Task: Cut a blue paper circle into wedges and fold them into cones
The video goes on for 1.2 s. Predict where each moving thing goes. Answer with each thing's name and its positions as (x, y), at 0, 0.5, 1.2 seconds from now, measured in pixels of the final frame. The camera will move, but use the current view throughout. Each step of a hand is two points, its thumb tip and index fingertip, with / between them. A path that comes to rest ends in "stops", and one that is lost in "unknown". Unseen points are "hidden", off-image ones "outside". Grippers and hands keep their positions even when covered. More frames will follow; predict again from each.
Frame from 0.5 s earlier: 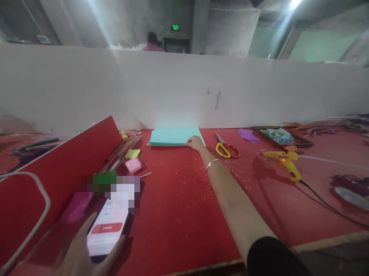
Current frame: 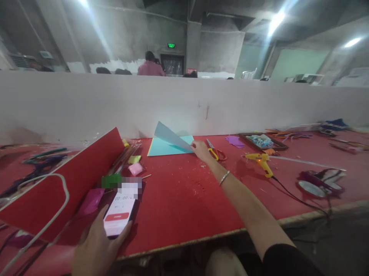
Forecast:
light blue paper sheet: (173, 138) (193, 161) (200, 204)
right hand: (192, 147)/(191, 149) (228, 166)/(227, 166) (223, 201)/(220, 190)

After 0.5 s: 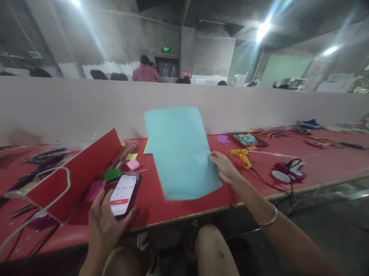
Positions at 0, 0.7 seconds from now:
light blue paper sheet: (181, 153) (188, 189)
right hand: (207, 156)/(209, 156) (207, 186)/(205, 178)

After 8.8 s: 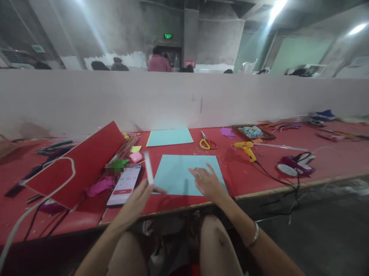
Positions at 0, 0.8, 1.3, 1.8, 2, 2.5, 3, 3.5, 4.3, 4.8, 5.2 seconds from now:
white marker with blue end: (149, 168) (216, 198) (235, 244) (254, 185) (215, 182) (217, 161) (185, 157) (182, 168) (179, 164) (177, 162) (181, 158)
left hand: (154, 181)/(158, 190) (197, 203)/(195, 207) (196, 244)/(195, 258) (151, 191)/(151, 199) (168, 171)/(168, 176) (177, 184)/(178, 180) (168, 184)/(164, 176) stops
right hand: (196, 179)/(187, 171) (199, 195)/(199, 200) (210, 246)/(207, 253) (242, 172)/(238, 171) (210, 181)/(208, 176) (209, 159)/(208, 159) (181, 154)/(179, 160) (176, 166)/(181, 171) (175, 159)/(177, 166) (174, 158)/(174, 164) (179, 154)/(177, 159)

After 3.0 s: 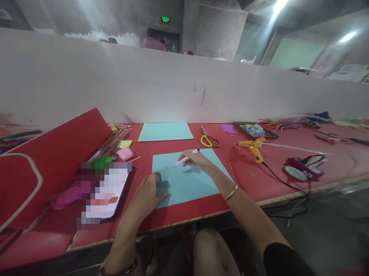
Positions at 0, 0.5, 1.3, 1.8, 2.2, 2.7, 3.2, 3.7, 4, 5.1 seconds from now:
light blue paper sheet: (189, 176) (189, 177) (189, 177) (189, 177) (189, 177) (189, 177) (189, 177) (188, 175) (185, 176) (189, 187)
white marker with blue end: (187, 158) (183, 171) (179, 166) (177, 164) (182, 159) (178, 161) (191, 152) (194, 158) (187, 152) (189, 152)
right hand: (182, 154)/(180, 161) (175, 168)/(181, 174) (174, 160)/(176, 168) (173, 158)/(173, 165) (179, 154)/(177, 159) (175, 157)/(174, 162) (185, 150)/(183, 153) (192, 152)/(187, 157) (187, 149)/(181, 151) (185, 151)/(182, 152)

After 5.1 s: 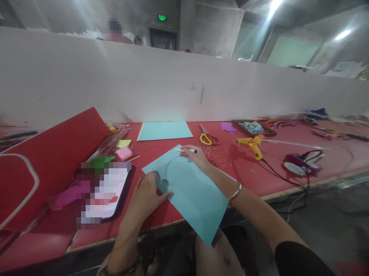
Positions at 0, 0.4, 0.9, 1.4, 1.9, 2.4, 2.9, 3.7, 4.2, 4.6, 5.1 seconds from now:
white marker with blue end: (189, 150) (185, 157) (184, 157) (179, 163) (181, 163) (178, 167) (181, 160) (179, 166) (184, 159) stops
left hand: (169, 191)/(159, 178) (169, 191)/(160, 181) (168, 191)/(160, 182) (170, 192)/(157, 177) (169, 193)/(158, 179) (169, 193)/(157, 178) (167, 192)/(157, 181) (166, 192)/(156, 181) (163, 186)/(154, 177) (139, 177)/(131, 172) (167, 190)/(155, 179)
right hand: (184, 149)/(182, 150) (181, 155)/(182, 157) (179, 155)/(179, 157) (175, 162)/(174, 165) (178, 160)/(176, 166) (174, 167)/(172, 170) (179, 158)/(175, 163) (175, 165)/(172, 168) (180, 157)/(178, 160) stops

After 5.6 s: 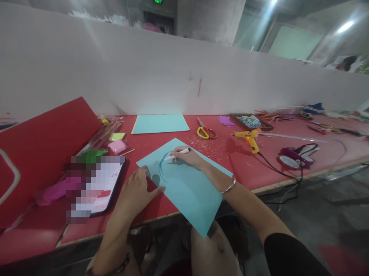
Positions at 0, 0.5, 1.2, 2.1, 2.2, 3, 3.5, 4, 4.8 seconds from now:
white marker with blue end: (177, 155) (168, 149) (177, 142) (190, 138) (190, 138) (193, 140) (202, 171) (202, 147) (184, 149)
left hand: (162, 185)/(150, 172) (162, 185)/(150, 173) (163, 185)/(148, 171) (163, 185)/(148, 170) (163, 185)/(148, 170) (165, 186)/(149, 169) (164, 180)/(155, 171) (169, 193)/(161, 173) (169, 193)/(162, 175)
right hand: (172, 153)/(172, 156) (159, 151)/(166, 157) (170, 143)/(175, 147) (185, 140)/(187, 146) (186, 141)/(188, 146) (190, 142)/(193, 145) (196, 182)/(194, 170) (194, 144)/(190, 149) (180, 148)/(182, 151)

